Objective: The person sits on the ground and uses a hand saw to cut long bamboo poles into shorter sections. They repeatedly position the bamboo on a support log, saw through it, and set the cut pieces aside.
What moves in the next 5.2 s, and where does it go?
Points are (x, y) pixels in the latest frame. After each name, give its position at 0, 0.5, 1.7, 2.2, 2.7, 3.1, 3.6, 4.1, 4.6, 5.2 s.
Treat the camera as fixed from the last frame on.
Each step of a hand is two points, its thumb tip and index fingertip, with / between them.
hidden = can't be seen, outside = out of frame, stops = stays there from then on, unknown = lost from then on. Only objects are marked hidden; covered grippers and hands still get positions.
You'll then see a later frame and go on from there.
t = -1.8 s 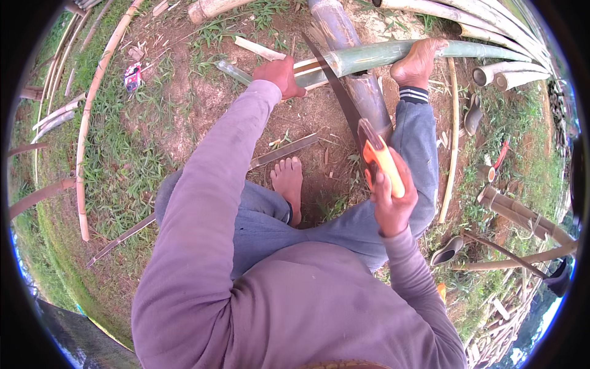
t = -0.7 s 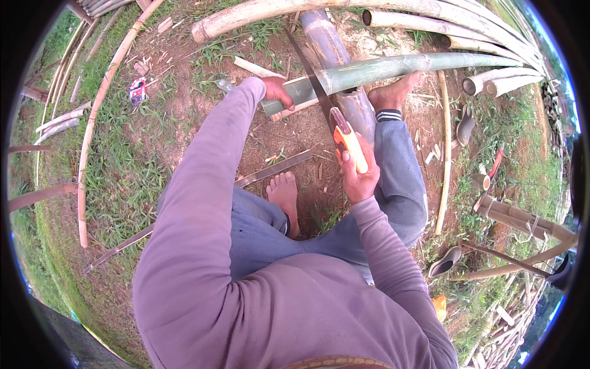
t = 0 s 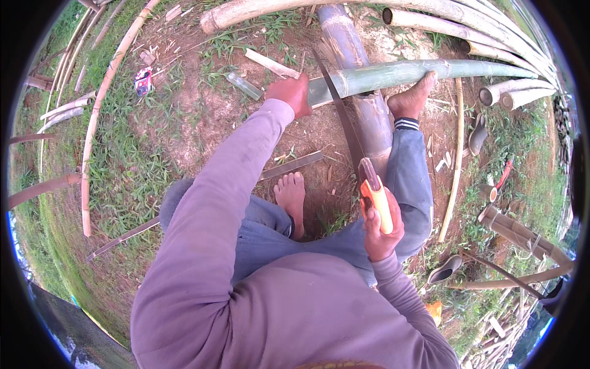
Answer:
hand saw with orange handle: (357, 152) (349, 154) (339, 117) (355, 165) (354, 165) (350, 162) (345, 148) (325, 91) (322, 88) (346, 148)
long green bamboo pole: (401, 72) (385, 66) (395, 67) (388, 68) stops
left hand: (306, 106)/(299, 83) (293, 112)/(285, 86) (297, 109)/(287, 81) (298, 111)/(291, 86) (299, 111)/(289, 85) (298, 113)/(288, 87) (298, 113)/(289, 86) (299, 112)/(290, 85) (297, 112)/(293, 96) (295, 114)/(286, 89)
right hand: (367, 199)/(380, 179) (367, 206)/(377, 184) (357, 165)/(370, 145) (370, 214)/(382, 193) (366, 219)/(378, 198) (364, 218)/(378, 196) (358, 200)/(369, 180) (339, 135)/(353, 115) (336, 131)/(348, 112) (364, 204)/(378, 182)

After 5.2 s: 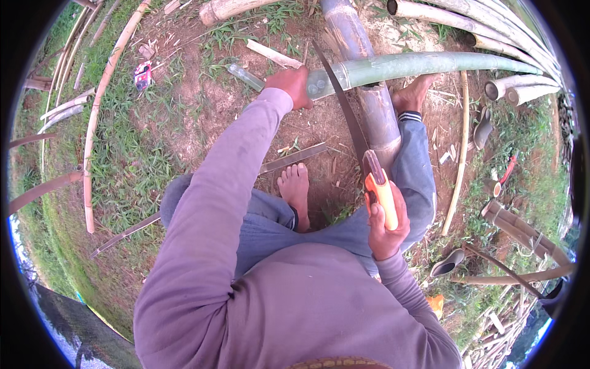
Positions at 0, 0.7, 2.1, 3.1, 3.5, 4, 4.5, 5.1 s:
hand saw with orange handle: (360, 143) (340, 73) (339, 84) (353, 125) (337, 78) (363, 152) (364, 155) (336, 87)
right hand: (373, 202)/(389, 181) (347, 112)/(361, 95) (353, 129)/(368, 108) (369, 181)/(383, 160) (350, 116)/(363, 97) (382, 208)/(391, 185) (383, 212)/(393, 189) (354, 133)/(367, 113)

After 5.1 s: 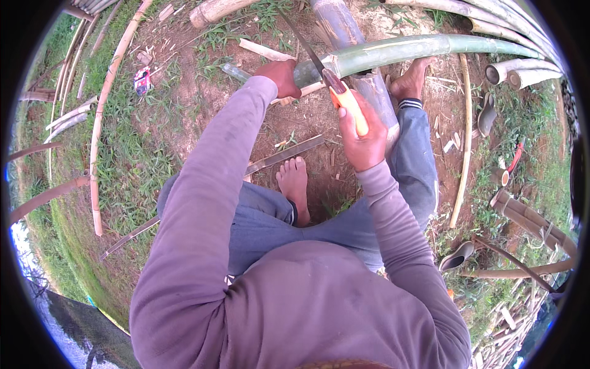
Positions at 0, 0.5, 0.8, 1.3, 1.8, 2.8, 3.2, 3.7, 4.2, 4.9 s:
hand saw with orange handle: (325, 76) (323, 75) (337, 100) (324, 77) (320, 81) (438, 181) stops
long green bamboo pole: (401, 49) (399, 47) (398, 48) (401, 44) (408, 44) (408, 44) (455, 50) (448, 49) (450, 42) (376, 42)
short green bamboo offcut: hidden hidden hidden hidden (291, 86) (358, 149) (403, 211) hidden hidden hidden
left hand: (295, 95)/(290, 70) (292, 96)/(287, 71) (294, 98)/(290, 73) (294, 94)/(287, 70) (281, 103)/(277, 79) (361, 150)/(362, 125) (349, 93)/(342, 84) (290, 56)/(281, 58) (356, 72)/(353, 33) (212, 117)/(211, 78)
right hand: (343, 119)/(355, 97) (340, 111)/(349, 90) (357, 146)/(367, 126) (346, 115)/(354, 98) (335, 110)/(345, 96) (419, 205)/(436, 198) (411, 218)/(386, 208) (488, 311)/(489, 297) (384, 195)/(399, 183) (388, 200)/(397, 191)

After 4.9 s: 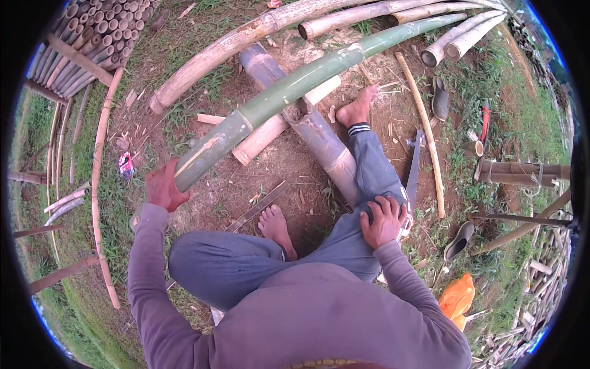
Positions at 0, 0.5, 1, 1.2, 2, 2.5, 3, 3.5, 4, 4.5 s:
long green bamboo pole: (300, 83) (251, 141) (209, 173) (199, 186) (182, 203) (169, 208) stops
long thin bamboo measuring strip: (242, 220) (242, 220) (242, 220) (242, 220) (203, 262) (204, 254) (204, 257) (180, 237) (179, 212) (188, 208)
left hand: (189, 192)/(179, 160) (130, 262)/(118, 245) (242, 167)/(233, 140) (211, 196)/(203, 168) (194, 258)/(193, 277) (199, 254)/(201, 268) (194, 258)/(198, 265) (163, 251)/(165, 244) (175, 216)/(177, 210) (176, 213)/(182, 210)
right hand: (360, 216)/(367, 205) (345, 186)/(350, 178) (330, 92)/(340, 84) (340, 64)/(357, 52) (269, 134)/(254, 110) (282, 200)/(267, 181) (280, 198)/(267, 186) (280, 162)/(266, 149) (295, 129)/(283, 114) (297, 127)/(288, 112)

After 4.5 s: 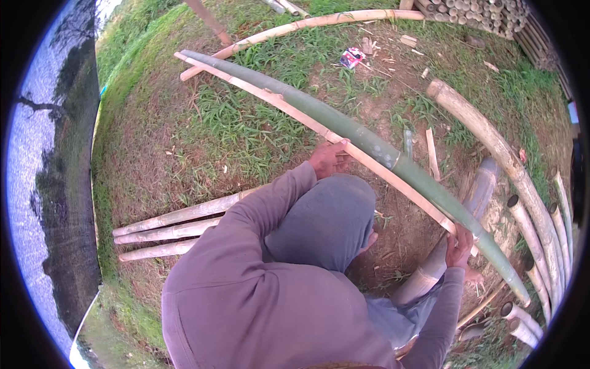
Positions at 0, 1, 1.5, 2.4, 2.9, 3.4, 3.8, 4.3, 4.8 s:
hand saw with orange handle: hidden (435, 333) (399, 335) (490, 299) (493, 280) (496, 276) (494, 277) (477, 313) (482, 301)
long green bamboo pole: (364, 140) (364, 140) (364, 140) (364, 140) (364, 140) (364, 140) (364, 140) (364, 140) (413, 175)
long thin bamboo measuring strip: (339, 141) (404, 168) (411, 171) (407, 169) (404, 170) (407, 171) (406, 173) (366, 214) (366, 214)
left hand: (346, 140)/(349, 144) (366, 154)/(386, 146) (371, 153)/(393, 148) (369, 152)/(389, 146) (367, 153)/(389, 147) (367, 151)/(390, 146) (366, 150)/(387, 145) (324, 149)/(341, 139) (359, 154)/(378, 137)
right hand: (449, 235)/(458, 223) (419, 320)/(419, 324) (376, 329)/(374, 334) (449, 305)/(457, 301) (454, 297)/(462, 291) (460, 288)/(469, 284) (459, 284)/(468, 281) (435, 327)/(444, 324) (437, 317)/(446, 313)

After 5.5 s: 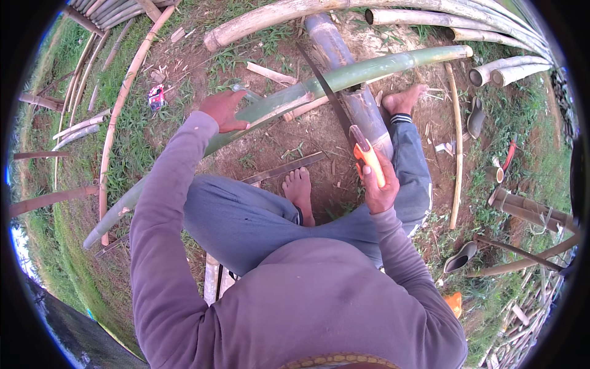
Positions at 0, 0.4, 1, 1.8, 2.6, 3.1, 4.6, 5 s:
hand saw with orange handle: (345, 120) (342, 121) (356, 152) (333, 94) (326, 91) (329, 90) (338, 106) (356, 146)
long green bamboo pole: (247, 120) (246, 119) (244, 118) (239, 120) stops
left hand: (245, 128)/(242, 93) (287, 116)/(279, 95) (289, 116)/(283, 96) stops
right hand: (364, 165)/(372, 150) (362, 165)/(370, 149) (377, 195)/(385, 176) (353, 126)/(360, 114) (342, 122)/(352, 108) (348, 114)/(356, 113) (357, 136)/(359, 138) (374, 190)/(377, 187)

